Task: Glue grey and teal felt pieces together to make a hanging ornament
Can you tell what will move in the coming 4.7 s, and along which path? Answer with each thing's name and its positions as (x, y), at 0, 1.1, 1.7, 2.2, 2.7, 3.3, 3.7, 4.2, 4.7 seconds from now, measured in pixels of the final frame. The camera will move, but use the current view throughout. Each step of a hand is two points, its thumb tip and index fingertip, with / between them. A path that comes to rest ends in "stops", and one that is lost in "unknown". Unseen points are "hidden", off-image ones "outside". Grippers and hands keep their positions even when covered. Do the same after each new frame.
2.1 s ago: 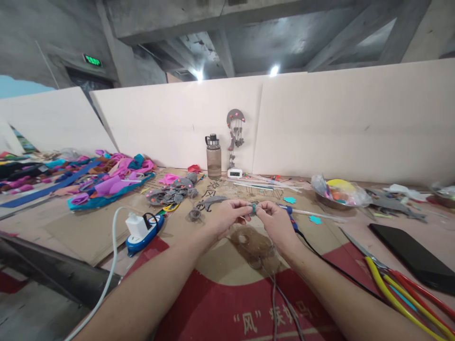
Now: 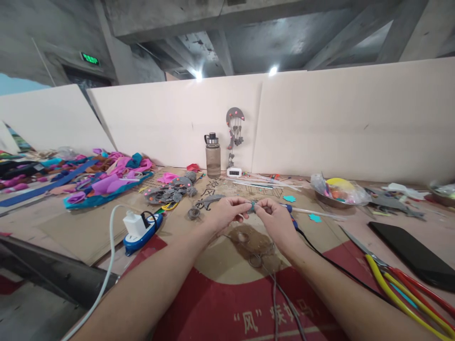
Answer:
grey and teal felt ornament on a cord: (253, 207) (239, 195) (238, 193) (233, 191) (231, 189) stops
blue hot glue gun: (287, 209) (287, 209) (279, 204) (267, 185) (262, 190) (259, 191) (259, 192) (259, 192) hidden
left hand: (254, 206)/(251, 210) (240, 194)/(237, 196) (241, 194)/(237, 196) (235, 192)/(231, 195) (232, 190)/(230, 193) stops
right hand: (254, 206)/(257, 211) (272, 201)/(272, 208) (278, 212)/(284, 215) (262, 202)/(264, 196) (259, 202)/(259, 196) (258, 204)/(257, 190) (258, 205)/(257, 191) (259, 205)/(256, 194) unknown

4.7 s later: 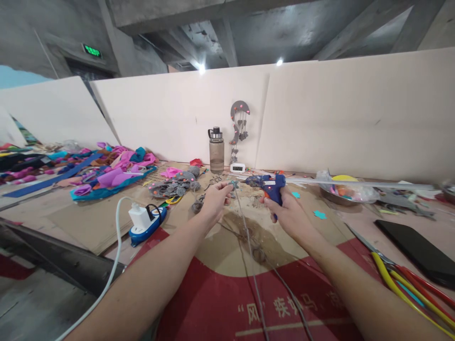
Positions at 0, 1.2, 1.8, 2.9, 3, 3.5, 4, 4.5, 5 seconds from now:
grey and teal felt ornament on a cord: (234, 185) (252, 193) (254, 197) (266, 198) (267, 197) (240, 219) (237, 221) (242, 215) (246, 211)
left hand: (237, 186)/(232, 189) (251, 196)/(249, 196) (255, 198)/(254, 196) (256, 206)/(256, 202) (249, 204)/(251, 203) (228, 188)/(228, 195) (237, 194)/(237, 196) (241, 200)/(241, 196) (241, 203)/(239, 199)

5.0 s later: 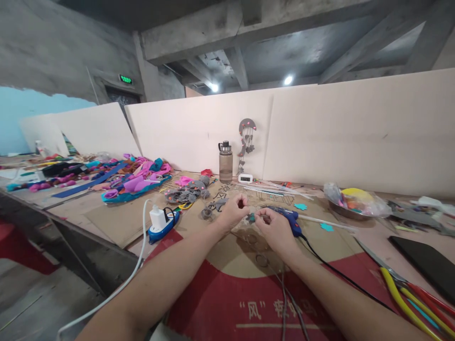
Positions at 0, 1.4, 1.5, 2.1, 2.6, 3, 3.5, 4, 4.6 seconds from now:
left hand: (246, 210)/(245, 206) (247, 208)/(244, 204) (247, 208)/(245, 204) (249, 207)/(246, 205) (243, 205)/(239, 204) (244, 204)/(243, 204) (243, 202)/(241, 205) (245, 198)/(240, 205) (243, 197)/(240, 200)

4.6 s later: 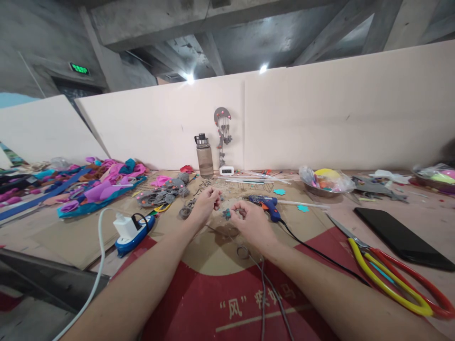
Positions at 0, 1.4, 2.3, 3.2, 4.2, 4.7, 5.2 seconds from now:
grey and teal felt ornament on a cord: (227, 214) (227, 214) (227, 213) (232, 209) (234, 202) (222, 194) (221, 192)
left hand: (221, 191)/(219, 195) (223, 193)/(220, 197) (220, 195)/(214, 196) (222, 192)/(220, 191) (234, 202)/(233, 203) (222, 193)/(220, 195) (221, 191)/(219, 194)
right hand: (234, 213)/(232, 216) (234, 213)/(232, 216) (234, 213)/(232, 216) (237, 208)/(237, 210) (241, 199)/(239, 206) (258, 201)/(253, 202) (264, 207)/(277, 211)

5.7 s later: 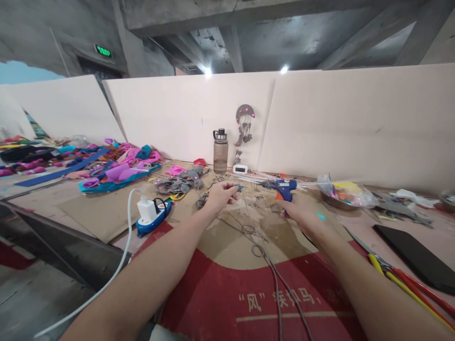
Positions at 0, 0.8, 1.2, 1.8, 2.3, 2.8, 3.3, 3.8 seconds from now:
grey and teal felt ornament on a cord: (238, 189) (238, 186) (239, 187) (240, 188) (240, 188) (240, 187) (238, 187) (252, 195)
blue hot glue gun: (275, 200) (265, 189) (264, 190) (263, 190) (263, 190) (264, 191) (274, 199) (287, 205)
left hand: (241, 187)/(238, 189) (241, 186)/(236, 188) (240, 188)/(238, 188) (241, 188)/(238, 190) (241, 188)/(238, 189) (241, 188)/(238, 189) (240, 186)/(235, 188) (251, 196)/(249, 197)

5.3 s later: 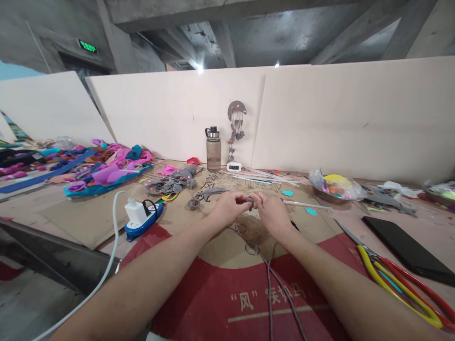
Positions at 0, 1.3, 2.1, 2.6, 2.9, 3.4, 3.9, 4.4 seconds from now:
left hand: (250, 205)/(252, 207) (253, 204)/(254, 202) (250, 201)/(247, 204) (247, 197)/(245, 201) (252, 198)/(249, 201) (253, 201)/(252, 201) (251, 198)/(250, 197) (250, 196)/(247, 196)
right hand: (253, 195)/(254, 208) (256, 193)/(255, 200) (253, 192)/(257, 203) (252, 197)/(251, 199) (252, 197)/(252, 198) (252, 197)/(256, 193) (252, 197)/(255, 192) (256, 193)/(257, 198)

